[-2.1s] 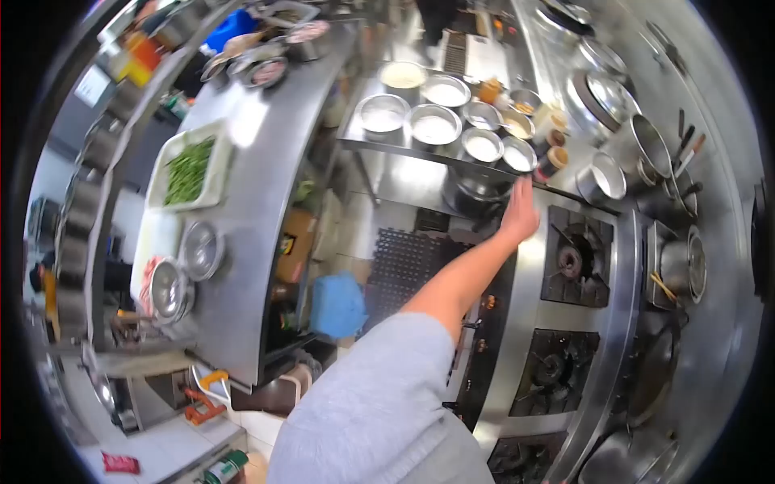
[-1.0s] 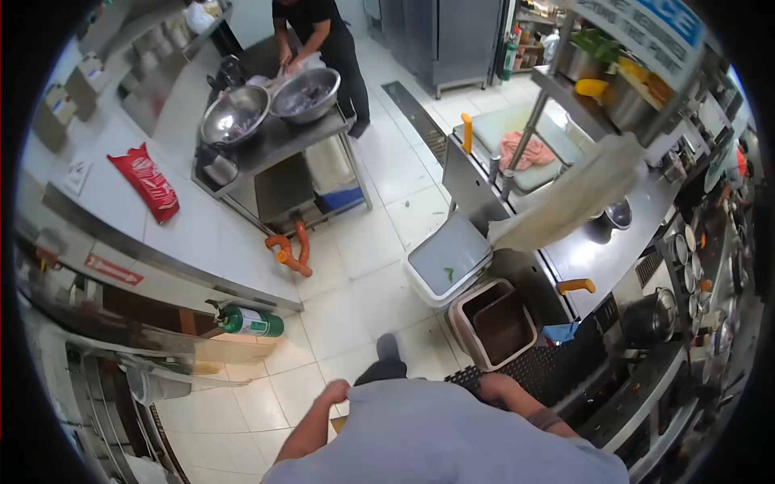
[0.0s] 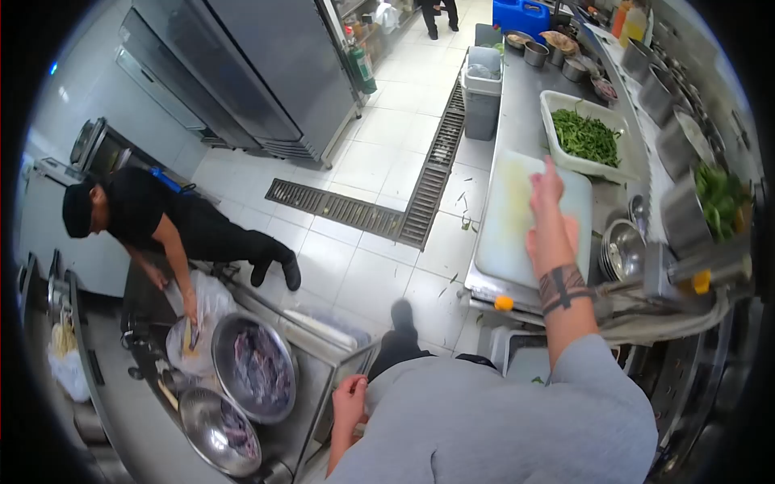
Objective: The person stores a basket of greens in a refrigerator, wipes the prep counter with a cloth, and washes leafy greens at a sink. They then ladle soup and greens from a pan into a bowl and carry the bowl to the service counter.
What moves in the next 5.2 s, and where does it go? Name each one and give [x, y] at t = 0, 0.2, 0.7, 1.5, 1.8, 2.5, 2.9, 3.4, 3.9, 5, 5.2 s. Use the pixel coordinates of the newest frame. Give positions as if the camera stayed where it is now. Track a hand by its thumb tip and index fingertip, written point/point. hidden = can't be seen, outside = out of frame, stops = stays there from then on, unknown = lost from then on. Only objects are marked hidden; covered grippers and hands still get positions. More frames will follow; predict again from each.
white plastic colander basket: [586, 137] [586, 137] [495, 68] [430, 109] [380, 250] [445, 425] [536, 419] [589, 449] [644, 416] [646, 390] [644, 391]
pile of chopped greens: [586, 138] [586, 138] [489, 69] [423, 109] [375, 246] [436, 423] [529, 421] [585, 451] [645, 417] [603, 389] [600, 387]
left hand: [363, 382]/[364, 378] [343, 317]/[344, 316] [389, 74]/[399, 78] [413, 66]/[425, 75] [408, 178]/[420, 195] [496, 347]/[486, 361] [554, 347]/[548, 361] [562, 413]/[559, 411] [633, 365]/[625, 355] [618, 384]/[631, 365] [605, 387]/[614, 380]
right hand: [545, 160]/[541, 166] [569, 145]/[571, 159] [499, 112]/[507, 107] [431, 150]/[443, 158] [311, 344]/[332, 343] outside outside/[523, 480] outside [643, 450]/[656, 446] [625, 408]/[636, 407] [630, 410]/[634, 411]

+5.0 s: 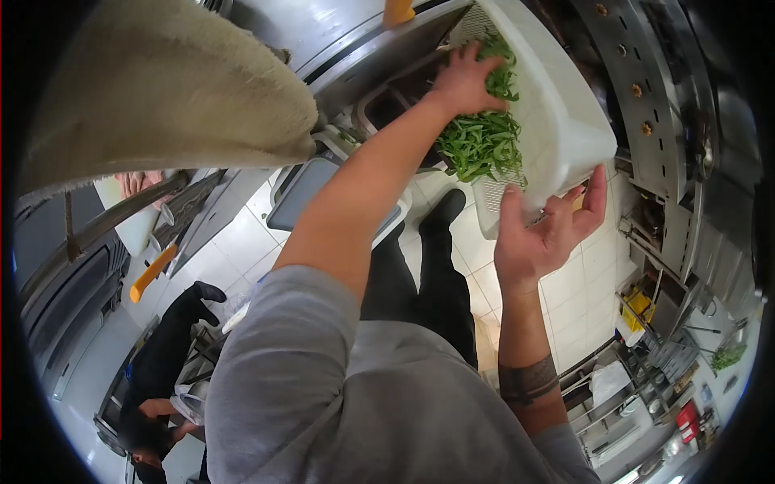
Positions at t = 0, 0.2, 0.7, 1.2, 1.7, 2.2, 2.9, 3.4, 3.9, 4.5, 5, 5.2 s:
white plastic colander basket: [539, 115] [537, 119] [575, 124] [614, 129] [625, 118] [545, 104] [558, 107] [604, 275] [500, 230] [263, 459] [120, 386] [90, 312]
pile of chopped greens: [482, 131] [478, 129] [460, 125] [478, 127] hidden hidden hidden [413, 138] hidden hidden hidden hidden
brown swing bin lid: [394, 111] [394, 111] [394, 111] [404, 108] [442, 103] [425, 113] [437, 119] [434, 96] [434, 96] [434, 96] [434, 96] hidden
left hand: [502, 104]/[499, 58] [485, 122]/[497, 97] [462, 103]/[462, 96] [475, 104]/[472, 95] [482, 97]/[478, 69] [482, 111]/[466, 52] [475, 102]/[471, 59] [420, 186]/[420, 159] [395, 368]/[394, 356] [274, 368]/[291, 362] [132, 385]/[126, 372] [110, 370]/[111, 363]
right hand: [516, 188]/[545, 177] [537, 184]/[549, 184] [588, 205]/[605, 202] [635, 207]/[661, 199] [617, 232]/[631, 228] [544, 194]/[549, 213] [584, 199]/[598, 201] [624, 325]/[632, 323] [554, 247]/[555, 250] outside [88, 400]/[89, 390] [55, 304]/[63, 295]

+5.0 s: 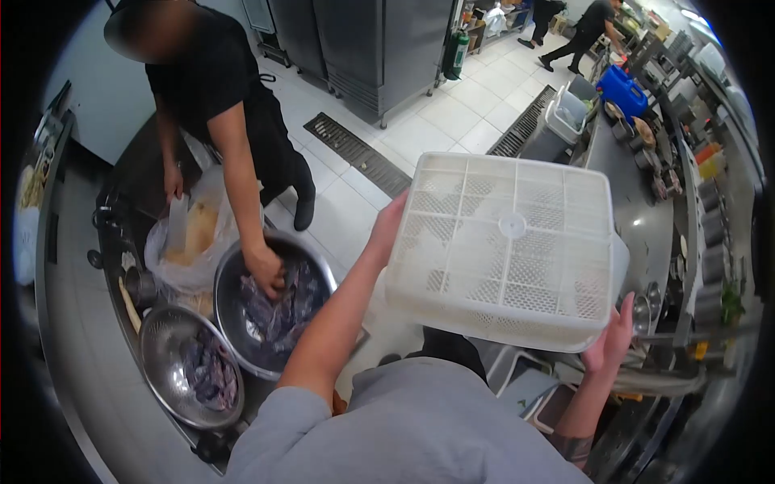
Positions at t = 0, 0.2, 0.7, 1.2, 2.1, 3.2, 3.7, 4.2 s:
white plastic colander basket: [506, 248] [507, 174] [409, 62] [333, 18] outside outside outside outside
left hand: [425, 211]/[428, 197] [383, 117]/[368, 110] [359, 48]/[343, 37] [280, 37]/[276, 44] [203, 54]/[203, 56] outside outside outside
right hand: [621, 298]/[608, 285] [588, 186]/[573, 186] [444, 53]/[442, 62] [343, 16]/[344, 21] outside outside outside outside

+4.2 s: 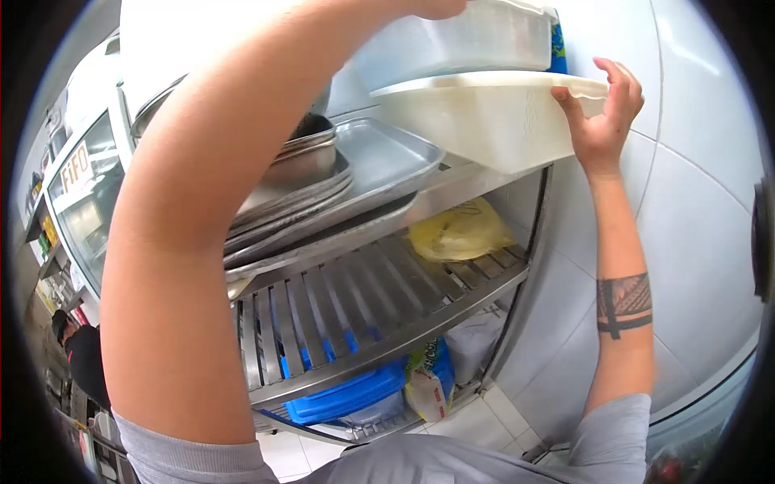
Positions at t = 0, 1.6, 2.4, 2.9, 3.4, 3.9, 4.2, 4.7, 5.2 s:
left hand: outside [189, 483]/outside outside unknown
right hand: [549, 90]/[596, 69] [309, 441]/[314, 440] [136, 455]/[139, 456] [101, 452]/[104, 452] unknown

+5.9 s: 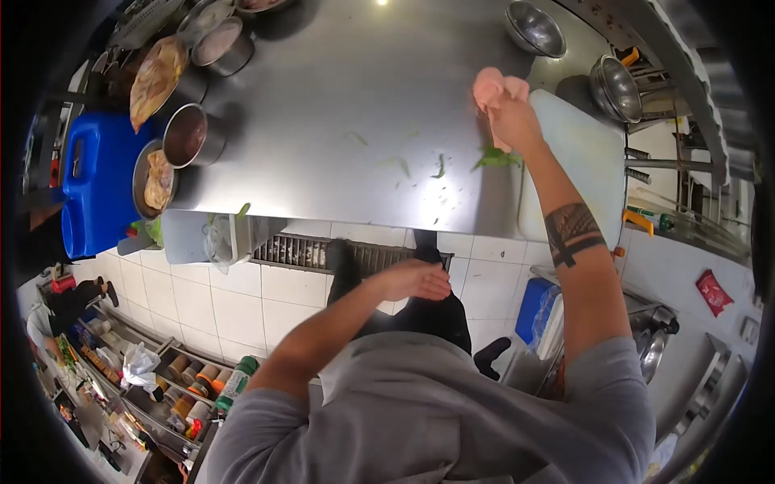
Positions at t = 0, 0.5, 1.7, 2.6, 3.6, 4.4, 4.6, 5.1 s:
pink cloth: [498, 93] [466, 189] [338, 249] [400, 223] [417, 173] [331, 77] [321, 181] [248, 171]
green leaf scraps: [494, 157] [439, 237] hidden [202, 227] stops
left hand: [437, 262]/[447, 276] [419, 230]/[445, 237] [335, 238]/[349, 231] [188, 281]/[175, 263] [245, 336]/[241, 326] [286, 374]/[284, 368] [258, 325]/[256, 320] [223, 316]/[224, 310]
right hand: [493, 109]/[497, 101] [457, 198]/[466, 198] [340, 265]/[329, 245] [397, 225]/[420, 202] [405, 186]/[419, 150] [332, 89]/[304, 75] [308, 193]/[278, 180] [257, 204]/[238, 171]

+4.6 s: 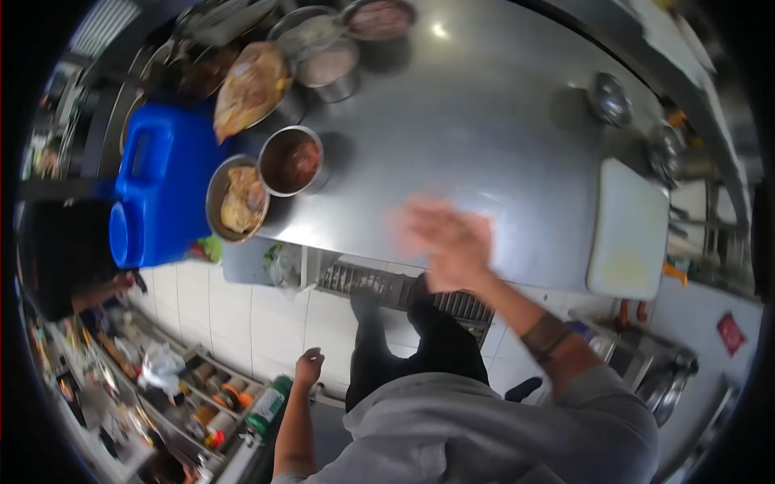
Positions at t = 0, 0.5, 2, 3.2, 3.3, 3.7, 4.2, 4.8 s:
pink cloth: [442, 236] [382, 222] [630, 342] [718, 270] [721, 257] [722, 235] [703, 189] [706, 195]
beige towel: hidden hidden hidden [724, 176] [724, 176] [727, 166] [734, 141] [734, 155]
left hand: [323, 356]/[320, 351] [286, 344]/[285, 337] [638, 333]/[644, 317] [719, 269]/[717, 270] [721, 272]/[719, 267] [706, 190]/[703, 182] [738, 156]/[735, 149] [733, 165]/[729, 159]
right hand: [429, 245]/[404, 231] [384, 253]/[377, 221] [612, 398]/[611, 388] [697, 276]/[691, 273] [715, 266]/[708, 260] [727, 227]/[720, 223] [708, 201]/[701, 193] [711, 196]/[706, 197]

